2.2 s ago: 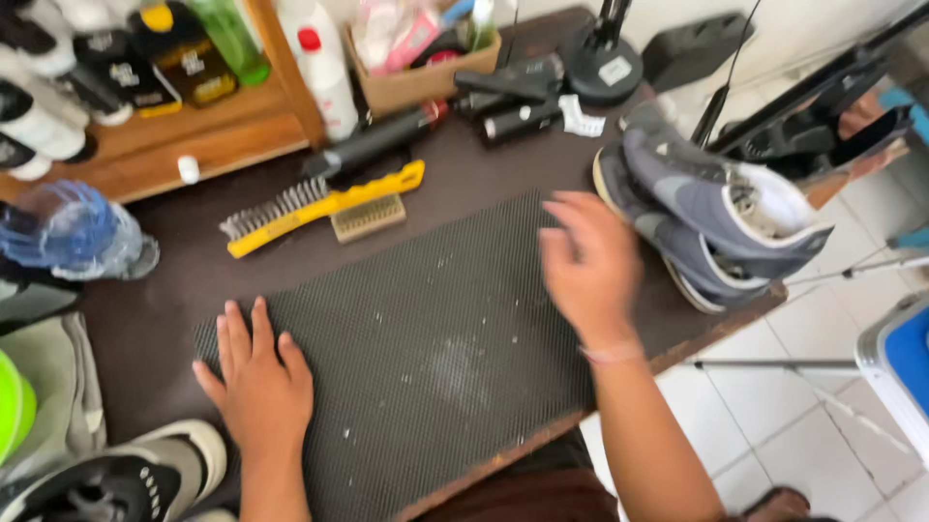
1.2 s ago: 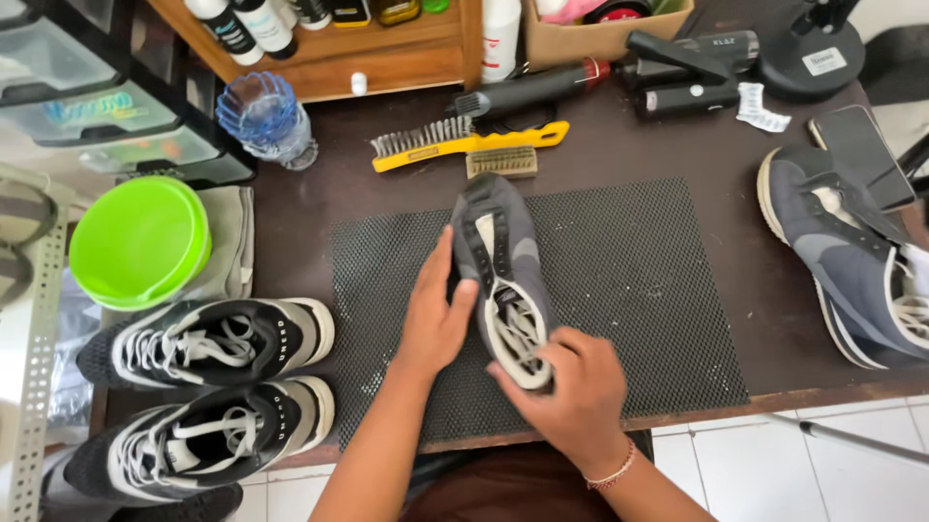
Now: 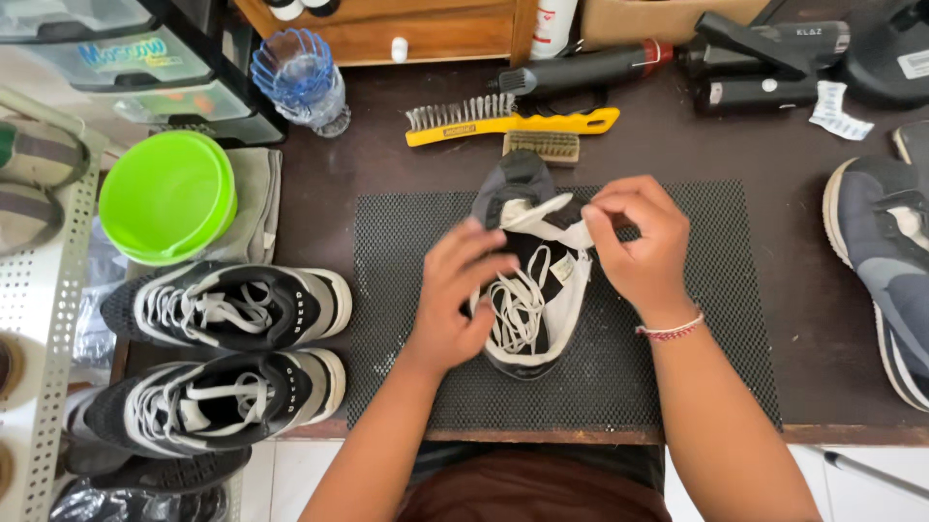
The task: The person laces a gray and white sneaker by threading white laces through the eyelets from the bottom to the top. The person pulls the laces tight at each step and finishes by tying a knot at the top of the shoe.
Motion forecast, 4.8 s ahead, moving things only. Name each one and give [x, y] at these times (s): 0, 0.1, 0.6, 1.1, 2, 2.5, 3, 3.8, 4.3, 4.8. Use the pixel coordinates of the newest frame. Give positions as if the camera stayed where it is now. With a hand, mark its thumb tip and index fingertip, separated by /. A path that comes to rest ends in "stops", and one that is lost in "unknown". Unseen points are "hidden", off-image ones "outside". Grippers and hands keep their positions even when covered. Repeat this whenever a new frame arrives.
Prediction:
white shoelace: [518, 306] [520, 308] [545, 285] [585, 259] [616, 228] [587, 238] [581, 231] [571, 229] [551, 183] [567, 213]
left hand: [490, 297]/[518, 260] [484, 302]/[524, 285] [495, 276]/[498, 251] [578, 224]/[565, 154] [499, 288]/[510, 250] [494, 296]/[497, 291] [575, 280]/[560, 216] [566, 260]/[554, 198] [462, 188]/[457, 191] [508, 225]/[505, 231]
right hand: [591, 204]/[591, 212] [588, 199]/[588, 203] [559, 235]/[558, 234] [598, 211]/[593, 214] [545, 293]/[519, 272] [589, 238]/[587, 230] [566, 248]/[566, 240] [583, 212]/[581, 213] [635, 183]/[624, 180] [539, 258]/[545, 198]

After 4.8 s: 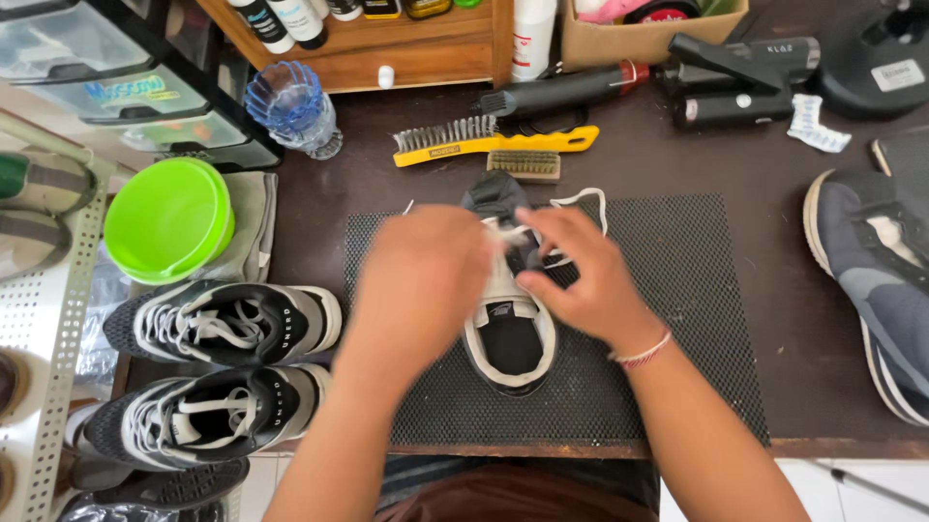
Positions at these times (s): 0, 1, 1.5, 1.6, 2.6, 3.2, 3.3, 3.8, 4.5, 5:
white shoelace: [537, 232] [557, 230] [588, 219] [589, 219] [570, 218] [538, 219] [534, 216] [547, 210] [556, 195] [541, 196]
left hand: [479, 244]/[477, 249] [524, 263]/[522, 262] [411, 244]/[406, 256] [402, 250]/[402, 255] [413, 247]/[408, 235] [448, 208]/[443, 199] [444, 207]/[439, 196] [427, 217]/[391, 195] [462, 260]/[463, 244] [454, 213]/[451, 199]
right hand: [514, 276]/[518, 217] [522, 265]/[530, 239] [722, 172]/[698, 164] [729, 171]/[703, 163] [580, 270]/[574, 262] [532, 209]/[540, 194] [520, 220]/[525, 203] [566, 188]/[578, 168] [524, 243]/[497, 224] [524, 215]/[527, 178]

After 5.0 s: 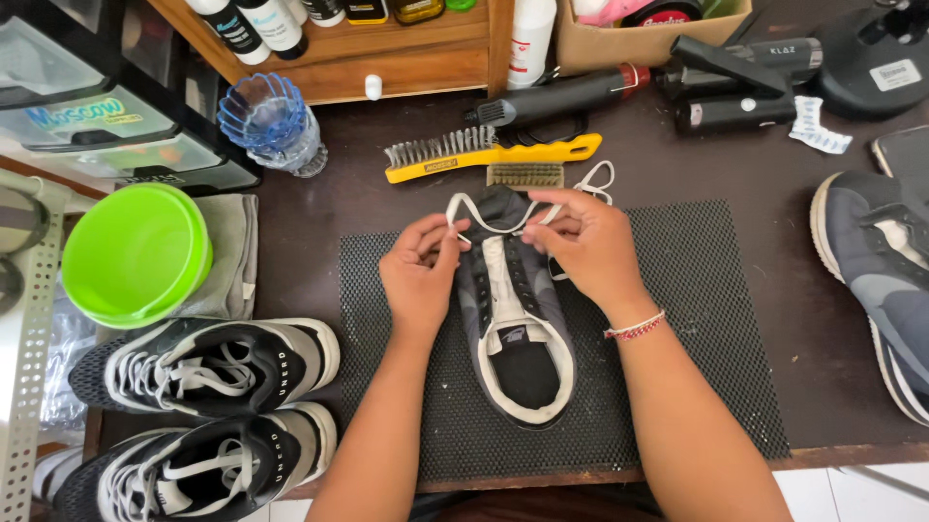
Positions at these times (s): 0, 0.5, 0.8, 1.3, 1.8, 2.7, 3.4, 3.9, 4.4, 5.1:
white shoelace: [547, 212] [544, 212] [546, 211] [564, 212] [568, 213] stops
left hand: [455, 233]/[451, 218] [458, 232]/[454, 225] [451, 231]/[441, 221] [454, 234]/[440, 223] [459, 234]/[458, 223] [464, 235]/[463, 221] [466, 242]/[467, 239] [459, 243]/[458, 237] [459, 245]/[448, 231] [496, 274]/[493, 233]
right hand: [531, 233]/[532, 194] [531, 233]/[544, 182] [524, 235]/[540, 183] [502, 267]/[514, 215] [539, 258]/[539, 200] [497, 266]/[498, 248] [501, 263]/[488, 250] [489, 260]/[486, 257] [486, 263]/[486, 259] [509, 253]/[517, 263]

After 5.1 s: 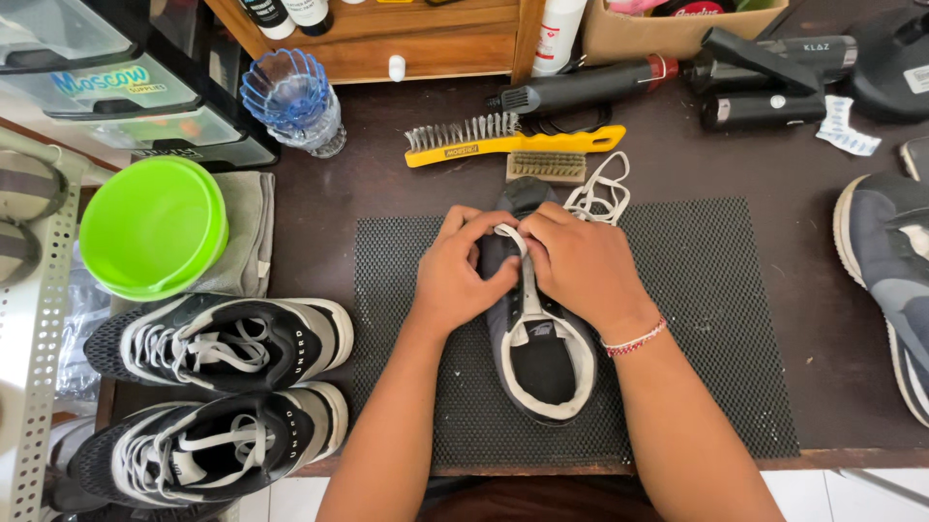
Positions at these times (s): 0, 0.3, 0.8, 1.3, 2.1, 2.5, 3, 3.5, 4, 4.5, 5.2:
white shoelace: [594, 199] [591, 199] [598, 193] [588, 196] [578, 196] [570, 204] [571, 188] [566, 184] [572, 182] [583, 185] [589, 189]
left hand: [514, 262]/[513, 221] [513, 253]/[506, 226] [516, 259]/[523, 215] [513, 246]/[517, 231] [521, 234]/[515, 215] [526, 246]/[522, 243] [528, 243]/[530, 241] [533, 246]/[536, 241] [532, 241]/[531, 240] [536, 244]/[534, 243] [541, 242]/[538, 240]
right hand: [528, 242]/[536, 252] [530, 249]/[542, 254] [530, 229]/[523, 226] [570, 249]/[550, 225] [553, 193]/[554, 175] [580, 195]/[584, 173] [567, 230]/[573, 167] [554, 233]/[573, 167] [556, 235]/[584, 170] [556, 233]/[561, 197] [569, 246]/[563, 248]

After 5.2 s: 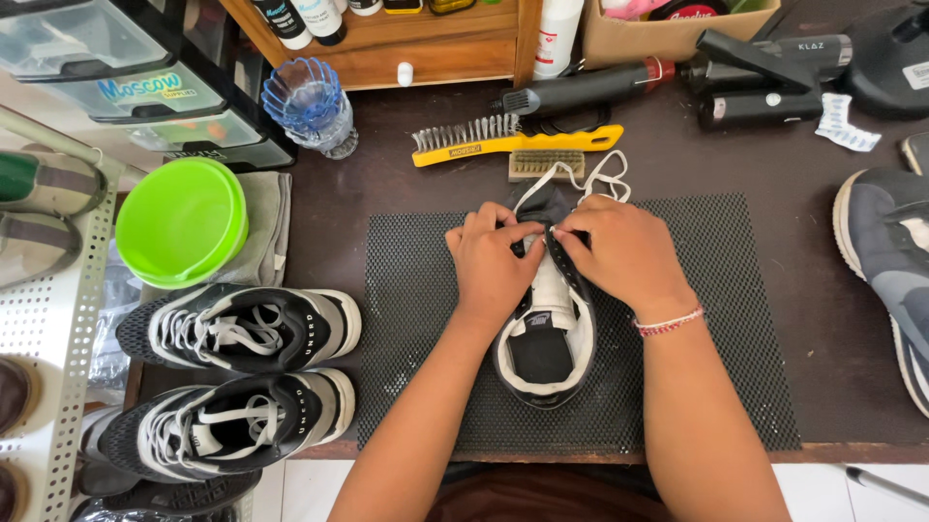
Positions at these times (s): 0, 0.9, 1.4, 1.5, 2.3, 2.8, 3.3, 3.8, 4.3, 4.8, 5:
white shoelace: [585, 183] [591, 183] [590, 180] [591, 182] [583, 185] [552, 216] [557, 222] [552, 229] [557, 215] [531, 265] [507, 297]
left hand: [540, 235]/[537, 233] [519, 227]/[520, 233] [522, 229]/[531, 217] [528, 263]/[510, 183] [555, 262]/[487, 171] [552, 257]/[486, 169] [552, 251]/[516, 176] [546, 254]/[525, 188] [546, 252]/[530, 188] stops
right hand: [566, 237]/[561, 239] [569, 248]/[572, 217] [551, 245]/[552, 242] [549, 237]/[549, 243] [536, 232]/[544, 229] [607, 200]/[613, 207] [807, 170]/[797, 151] [608, 209]/[596, 199] [577, 259]/[591, 260] [538, 325]/[557, 357] [550, 420]/[574, 448]

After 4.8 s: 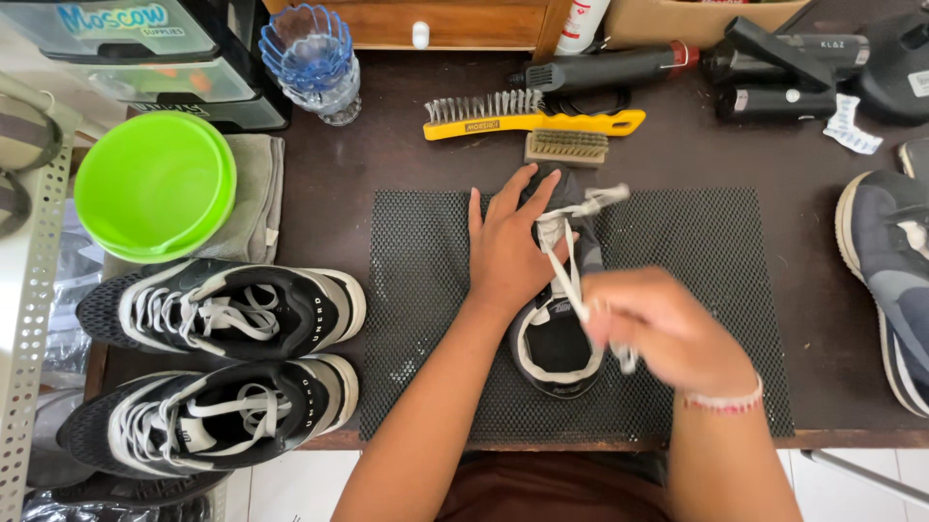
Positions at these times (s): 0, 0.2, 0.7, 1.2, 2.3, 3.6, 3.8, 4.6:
white shoelace: [576, 252] [569, 288] [555, 303] [554, 299] [565, 311] [572, 310] [573, 310] [578, 317]
left hand: [570, 232]/[557, 172] [571, 237]/[557, 176] [573, 233]/[548, 173] [564, 200]/[518, 154] [580, 236]/[563, 186] [551, 229]/[549, 230] [552, 230]/[549, 235] [545, 233]/[540, 240]
right hand: [586, 317]/[599, 350] [641, 425]/[637, 448] [588, 283]/[613, 308] [528, 253]/[557, 242] [603, 261]/[575, 264] [568, 223]/[576, 222] [571, 223]/[579, 220] [573, 214]/[573, 212]

